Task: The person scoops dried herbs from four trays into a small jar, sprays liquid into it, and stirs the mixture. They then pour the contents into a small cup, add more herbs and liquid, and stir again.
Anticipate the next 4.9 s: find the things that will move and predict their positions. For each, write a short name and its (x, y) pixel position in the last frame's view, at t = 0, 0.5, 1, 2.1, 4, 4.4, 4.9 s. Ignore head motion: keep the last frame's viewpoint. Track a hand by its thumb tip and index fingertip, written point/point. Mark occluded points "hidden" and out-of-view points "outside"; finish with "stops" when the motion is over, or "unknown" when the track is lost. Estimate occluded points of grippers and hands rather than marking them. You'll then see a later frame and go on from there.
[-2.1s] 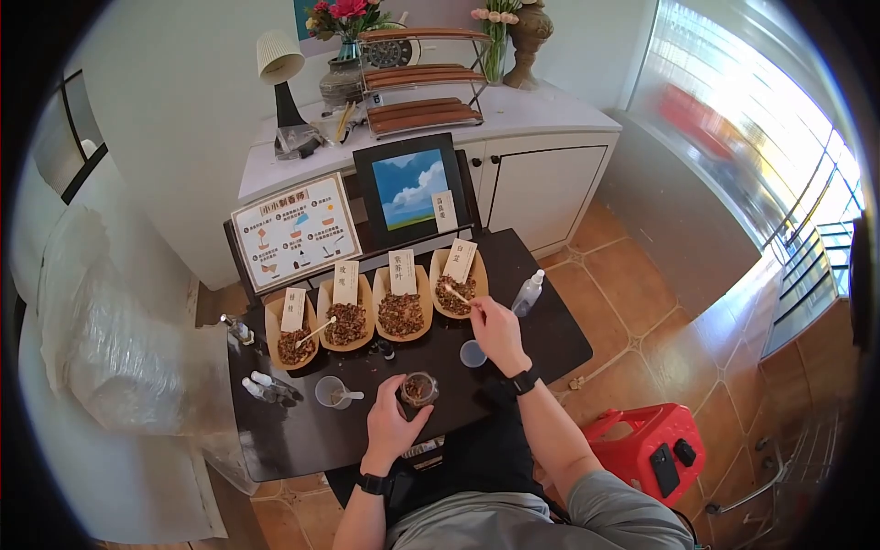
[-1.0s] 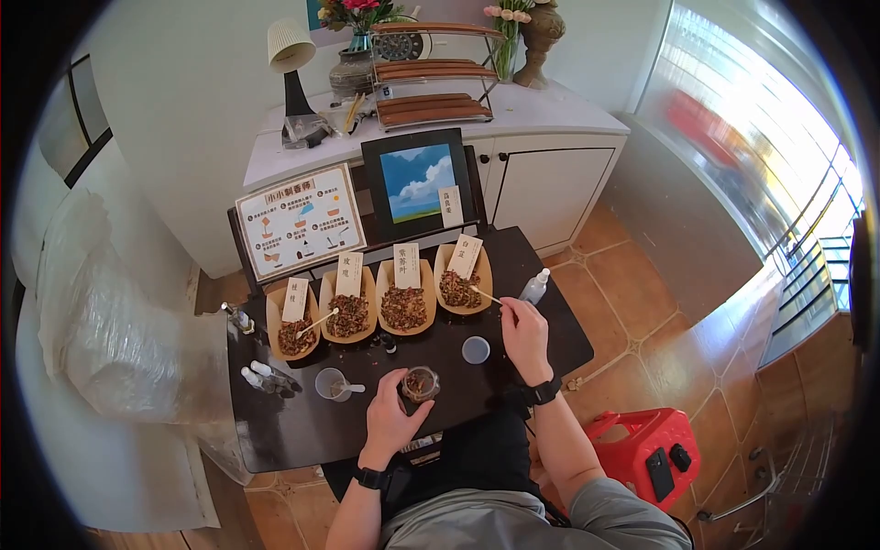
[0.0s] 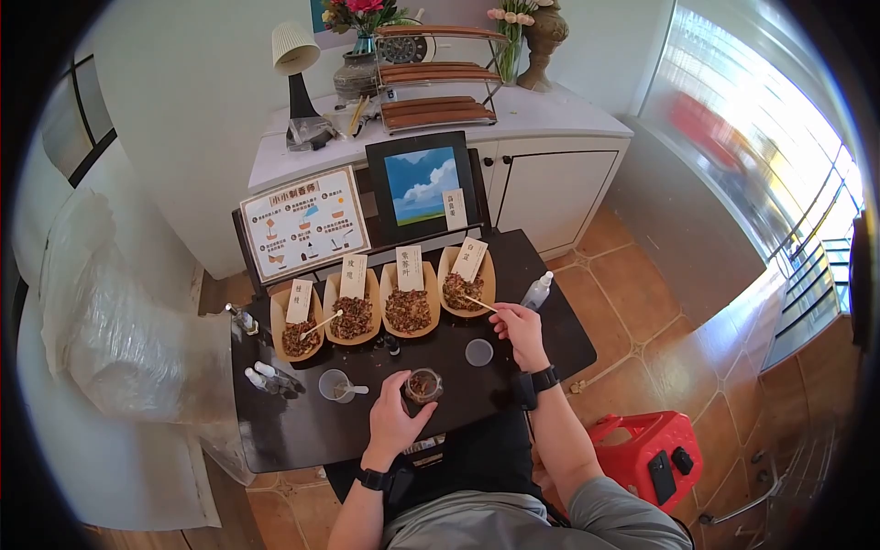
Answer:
small long-handled wooden spoon: (480, 304) (485, 305) (456, 363) (475, 291) (481, 305) (491, 298) (481, 304)
right hand: (501, 310)/(492, 306) (506, 314)/(497, 309) (491, 367)/(481, 363) (497, 306)/(489, 300) (506, 312)/(497, 309) (512, 308)/(505, 304) (502, 310)/(494, 307)

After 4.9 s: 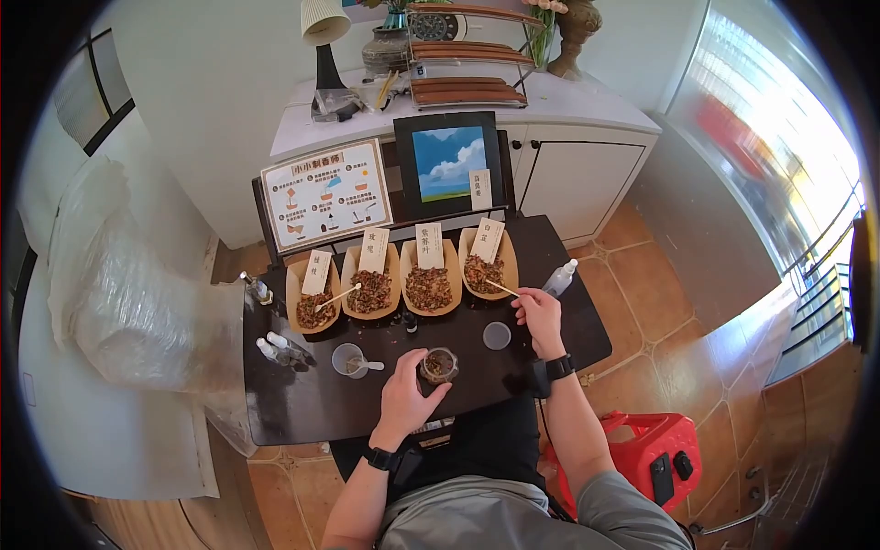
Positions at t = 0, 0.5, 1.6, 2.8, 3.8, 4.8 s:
small long-handled wooden spoon: (502, 287) (506, 284) (465, 357) (507, 271) (498, 285) (503, 283)
right hand: (523, 295)/(515, 291) (529, 295)/(522, 290) (506, 359)/(499, 353) (526, 284)/(523, 279) (522, 295)/(515, 290) (526, 296)/(518, 290)

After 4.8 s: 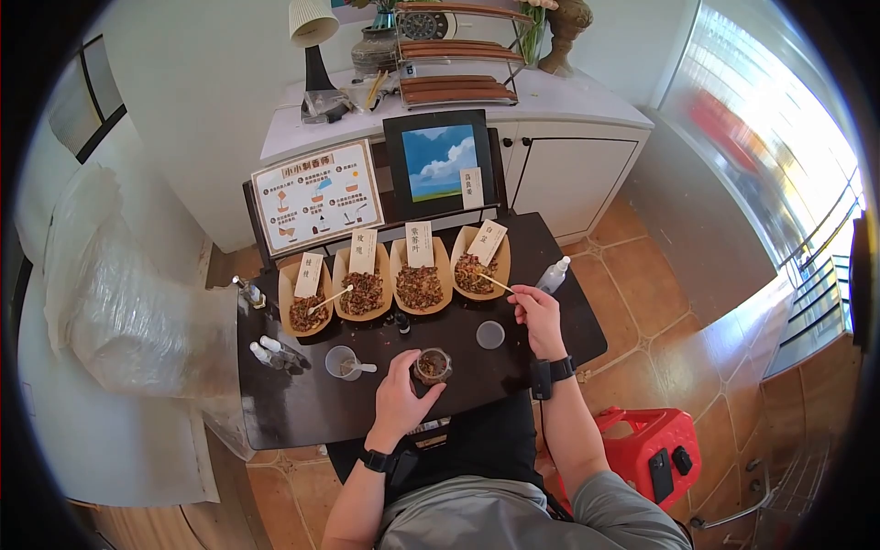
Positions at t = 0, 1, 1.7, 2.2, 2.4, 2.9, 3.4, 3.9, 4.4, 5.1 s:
small long-handled wooden spoon: (495, 282) (459, 360) (485, 278) (490, 288) (503, 276) (488, 286) (492, 283) (495, 282) (469, 349) (462, 360)
right hand: (519, 294)/(511, 288) (498, 364)/(488, 360) (510, 292)/(507, 287) (516, 297)/(511, 294) (524, 292)/(520, 287) (509, 297)/(501, 292) (514, 295)/(505, 289) (519, 297)/(512, 291) (505, 356)/(494, 352) (499, 364)/(490, 361)

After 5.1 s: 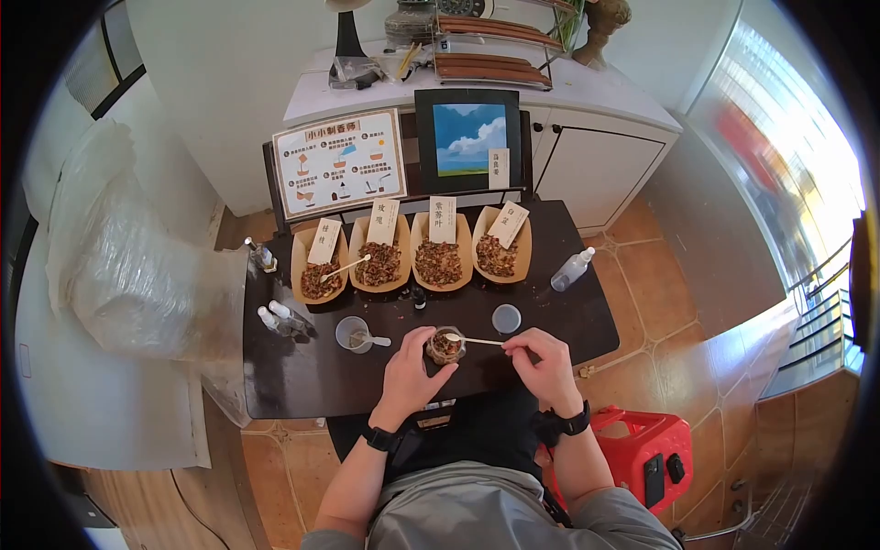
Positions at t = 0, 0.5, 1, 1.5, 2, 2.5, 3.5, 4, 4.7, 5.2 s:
small glass jar: (444, 348) (444, 348) (445, 347) (444, 360) (312, 369) (328, 325) stops
small long-handled wooden spoon: (477, 341) (481, 290) (502, 254) (519, 267) (498, 264) (511, 269) stops
small long-handled wooden spoon: (346, 267) (346, 267) (346, 267) (346, 267) (346, 267) (343, 268) (344, 258) (345, 272) (342, 280) (328, 275)
left hand: (451, 366)/(432, 329) (453, 367)/(432, 331) (453, 368)/(432, 332) (453, 379)/(430, 342) (334, 382)/(300, 359) (343, 337)/(310, 315) stops
right hand: (516, 349)/(507, 345) (515, 305)/(508, 300) (521, 267)/(521, 262) (526, 283)/(534, 270) (491, 269)/(488, 251) (362, 261)/(360, 248) (361, 249)/(360, 248) (361, 262)/(357, 264) (362, 269)/(358, 272) (351, 266)/(348, 264)

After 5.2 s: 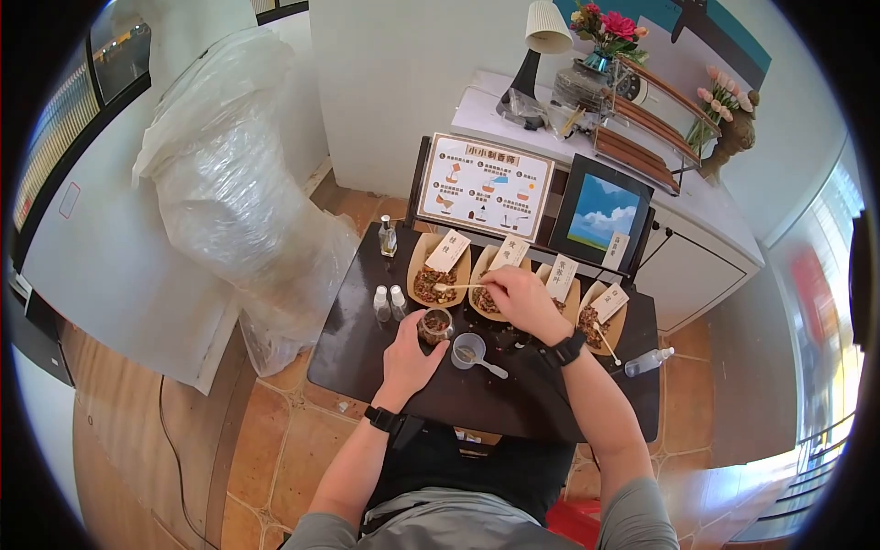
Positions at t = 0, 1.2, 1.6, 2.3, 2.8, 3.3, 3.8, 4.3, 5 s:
small long-handled wooden spoon: (462, 286) (455, 288) (460, 285) (464, 291) (466, 275) (459, 292) (457, 294) (456, 288) (457, 268)
right hand: (488, 288)/(484, 285) (478, 289)/(473, 287) (484, 287)/(477, 287) (491, 292)/(486, 288) (487, 276)/(484, 274) (481, 289)/(475, 287) (477, 293)/(471, 293) (477, 287)/(471, 289) (479, 268)/(472, 267)

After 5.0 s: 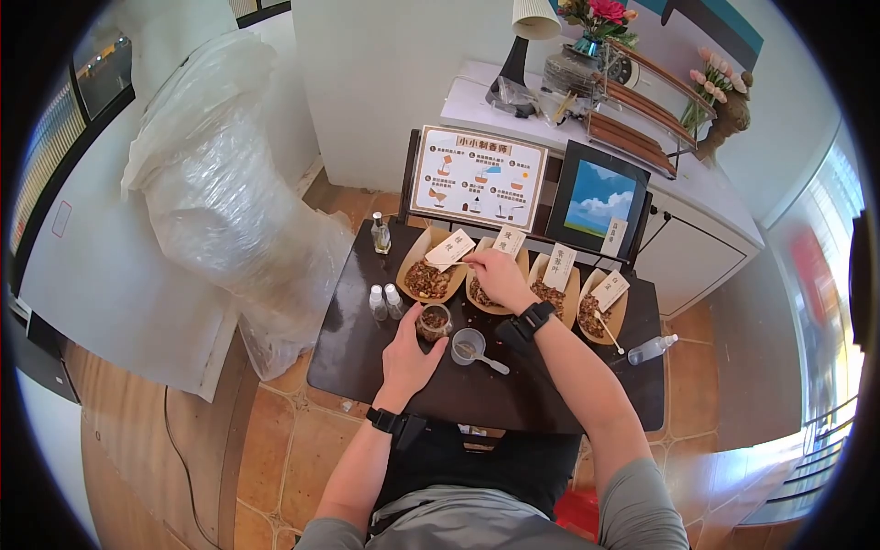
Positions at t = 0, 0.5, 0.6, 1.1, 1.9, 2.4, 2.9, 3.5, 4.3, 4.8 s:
small long-handled wooden spoon: (452, 263) (451, 255) (454, 262) (453, 260) (453, 282) (454, 279) (466, 290) (447, 288) (458, 285) (455, 280)
right hand: (475, 262)/(468, 261) (480, 256)/(472, 254) (476, 258)/(468, 256) (475, 258)/(470, 258) (480, 278)/(471, 279) (482, 277)/(472, 279) (497, 288)/(487, 287) (480, 281)/(472, 279) stops

